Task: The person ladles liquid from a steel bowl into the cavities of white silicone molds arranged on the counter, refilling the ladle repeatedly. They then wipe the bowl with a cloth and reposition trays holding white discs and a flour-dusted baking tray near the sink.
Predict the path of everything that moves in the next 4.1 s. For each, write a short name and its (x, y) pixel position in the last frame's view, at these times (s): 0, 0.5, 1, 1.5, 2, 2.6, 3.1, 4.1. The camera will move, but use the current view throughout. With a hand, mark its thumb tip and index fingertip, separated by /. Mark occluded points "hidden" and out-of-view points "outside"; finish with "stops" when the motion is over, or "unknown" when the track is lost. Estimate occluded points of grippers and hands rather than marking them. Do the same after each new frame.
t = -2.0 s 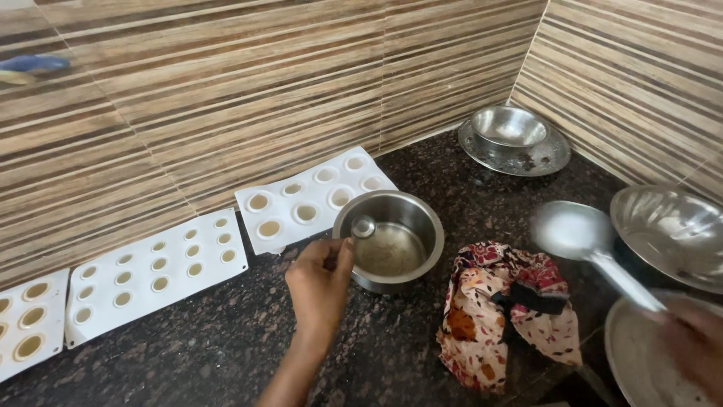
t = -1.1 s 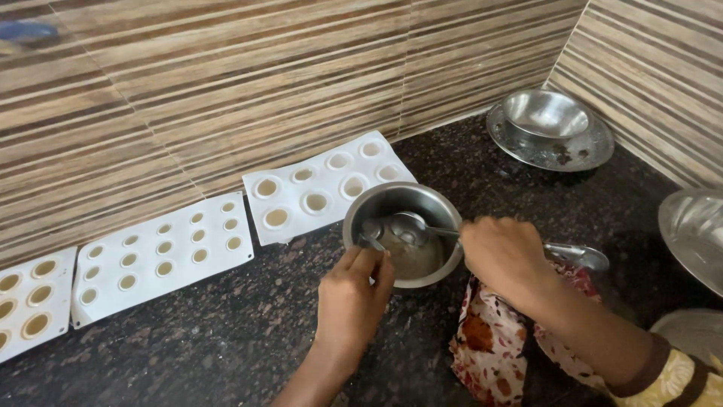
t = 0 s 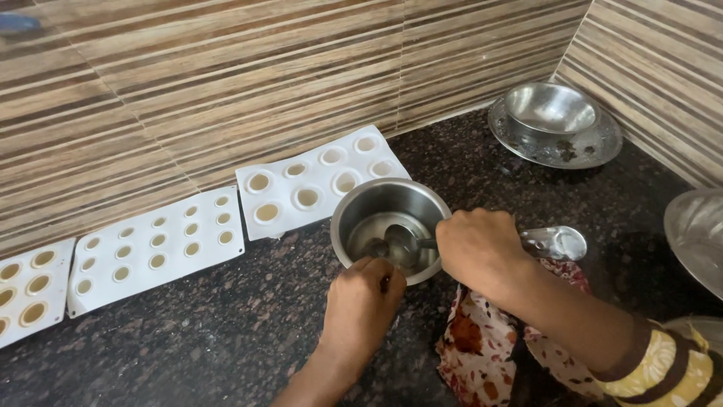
small steel ladle: (376, 251) (377, 254) (366, 244) (377, 248) (389, 253) hidden hidden (359, 223)
large steel serving spoon: (474, 242) (473, 246) (469, 251) (463, 250) (464, 253) (469, 252) (472, 253) (461, 262)
left hand: (397, 274)/(389, 281) (396, 278)/(390, 280) (381, 261)/(373, 268) (403, 266)/(401, 274) (387, 249)/(381, 258) (414, 250)/(411, 260) (403, 259)/(397, 273) (354, 222)/(344, 231)
right hand: (456, 244)/(465, 252) (454, 252)/(469, 259) (444, 257)/(459, 253) (436, 253)/(449, 246) (437, 257)/(448, 246) (442, 255)/(451, 244) (447, 259)/(455, 247) (467, 268)/(477, 271)

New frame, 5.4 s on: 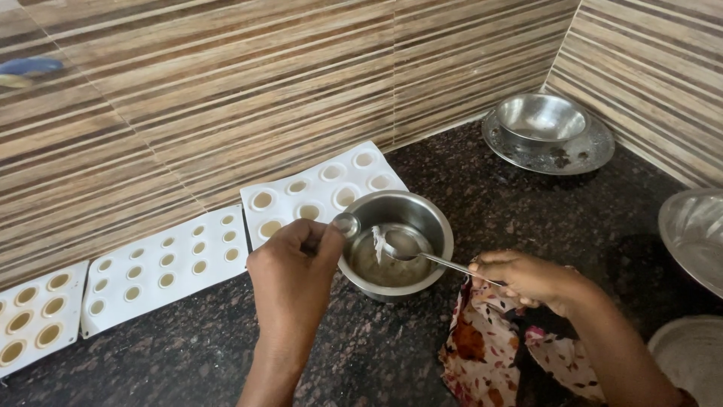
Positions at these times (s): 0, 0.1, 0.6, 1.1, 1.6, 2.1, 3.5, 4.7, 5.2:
small steel ladle: (343, 226) (344, 226) (343, 224) (348, 224) (352, 228) (354, 229) (355, 232) (353, 243) (352, 245)
white lump of residue: (378, 242) (381, 242) (377, 239) (388, 226) (390, 215) (393, 212) (393, 210) hidden outside
left hand: (335, 231)/(331, 238) (336, 231)/(331, 237) (336, 225)/(331, 233) (342, 227)/(336, 232) (347, 227)/(342, 235) (350, 227)/(345, 235) (353, 231)/(350, 236) (352, 242)/(347, 243) (349, 242)/(344, 245)

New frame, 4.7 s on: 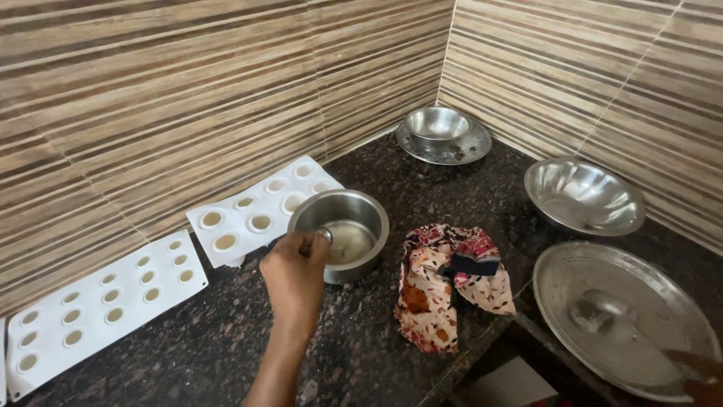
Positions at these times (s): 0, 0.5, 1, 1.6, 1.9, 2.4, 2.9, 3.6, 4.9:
small steel ladle: (323, 237) (322, 240) (322, 238) (318, 246) (313, 242) (304, 237) (305, 239) (311, 239) (306, 246)
floral patterned cloth: (447, 279) (447, 279) (447, 279) (438, 286) (436, 279) (412, 275) (420, 283) (394, 240) (384, 261)
deep steel pot with flat rim: (338, 234) (338, 234) (338, 234) (338, 234) (338, 234) (338, 234) (338, 234) (338, 234) (320, 254)
left hand: (322, 236)/(317, 240) (320, 237)/(314, 242) (315, 237)/(312, 239) (309, 244)/(306, 246) (306, 241)/(304, 247) (299, 241)/(296, 245) (299, 241)/(298, 247) (306, 239)/(303, 245) (300, 245)/(298, 248)

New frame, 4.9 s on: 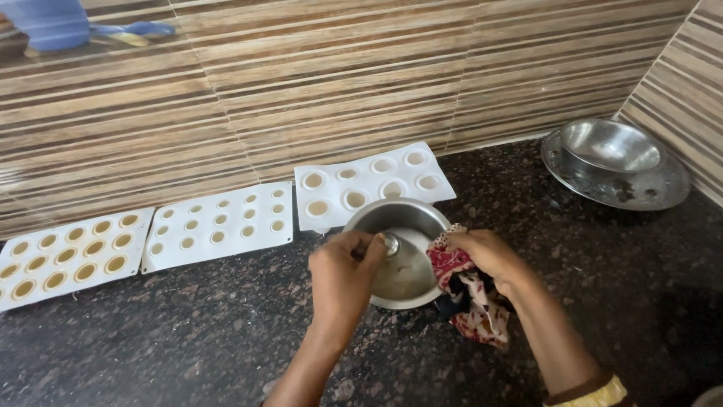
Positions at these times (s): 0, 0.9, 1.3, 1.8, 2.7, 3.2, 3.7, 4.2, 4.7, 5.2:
small steel ladle: (386, 244) (397, 264) (399, 260) (401, 205) (380, 167) (388, 172) (389, 168) (385, 186) (374, 200) (372, 198)
floral patterned cloth: (468, 286) (480, 284) (486, 284) (498, 287) (499, 288) (496, 285) (497, 290) stops
deep steel pot with flat rim: (400, 253) (417, 254) (425, 252) (439, 249) (438, 248) (438, 244) (438, 248) (438, 250) stops
left hand: (380, 241)/(377, 242) (399, 277)/(397, 280) (381, 239)/(382, 251) (379, 165)/(379, 179) (377, 138)/(374, 147) (392, 152)/(388, 160) (397, 170)/(390, 177) (390, 205)/(388, 207) (364, 233)/(362, 235) (327, 209)/(331, 219)
right hand: (449, 238)/(446, 253) (468, 245)/(468, 244) (477, 243)/(471, 246) (496, 245)/(485, 249) (497, 248)/(487, 253) (497, 244)/(483, 251) (496, 250)/(486, 255) (496, 252)/(483, 255) (494, 255)/(484, 260) (494, 254)/(482, 255)

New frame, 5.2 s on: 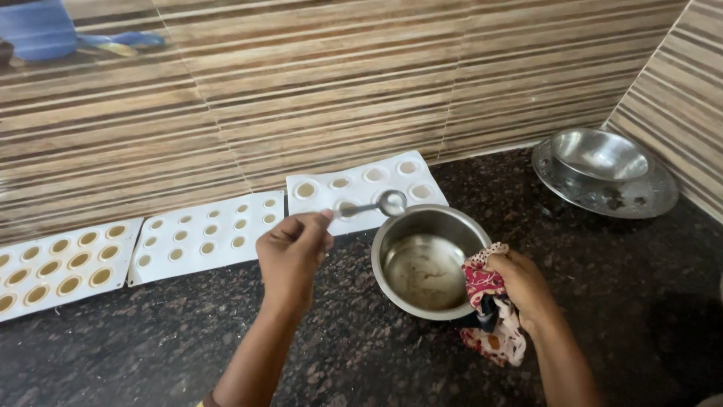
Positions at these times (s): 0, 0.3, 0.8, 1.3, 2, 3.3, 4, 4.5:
small steel ladle: (371, 207) (397, 253) (415, 280) (417, 280) (400, 234) (385, 171) (377, 193) (372, 178)
floral patterned cloth: (490, 302) (489, 303) (488, 302) (487, 301) (486, 302) (481, 289) stops
left hand: (325, 217)/(330, 228) (376, 266)/(376, 275) (414, 303)/(410, 302) (417, 301)/(414, 301) (382, 203)/(383, 214) (393, 165)/(388, 171) (384, 220)/(381, 225) (352, 188)/(353, 195)
right hand: (490, 262)/(478, 263) (488, 262)/(476, 261) (486, 263)/(476, 264) (484, 261)/(476, 261) (486, 259)/(475, 260) (481, 250)/(472, 255) stops

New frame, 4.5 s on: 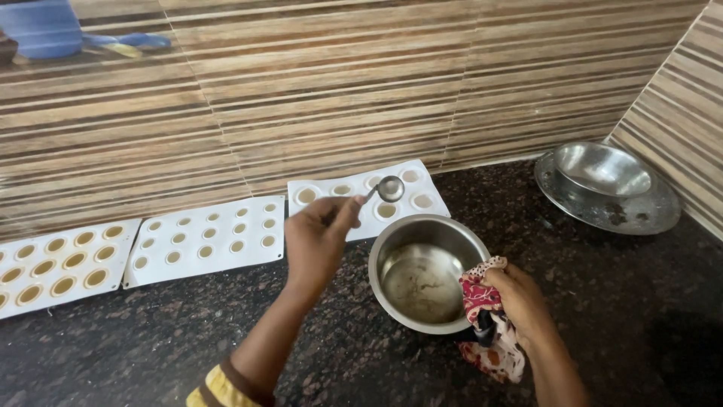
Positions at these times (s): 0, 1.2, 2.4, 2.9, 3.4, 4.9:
small steel ladle: (377, 193) (430, 307) (371, 191) (374, 195) (376, 198) (377, 214)
left hand: (356, 204)/(357, 211) (414, 293)/(416, 297) (362, 161)/(362, 170) (391, 185)/(386, 193) (393, 215)/(387, 219) (342, 233)/(346, 241)

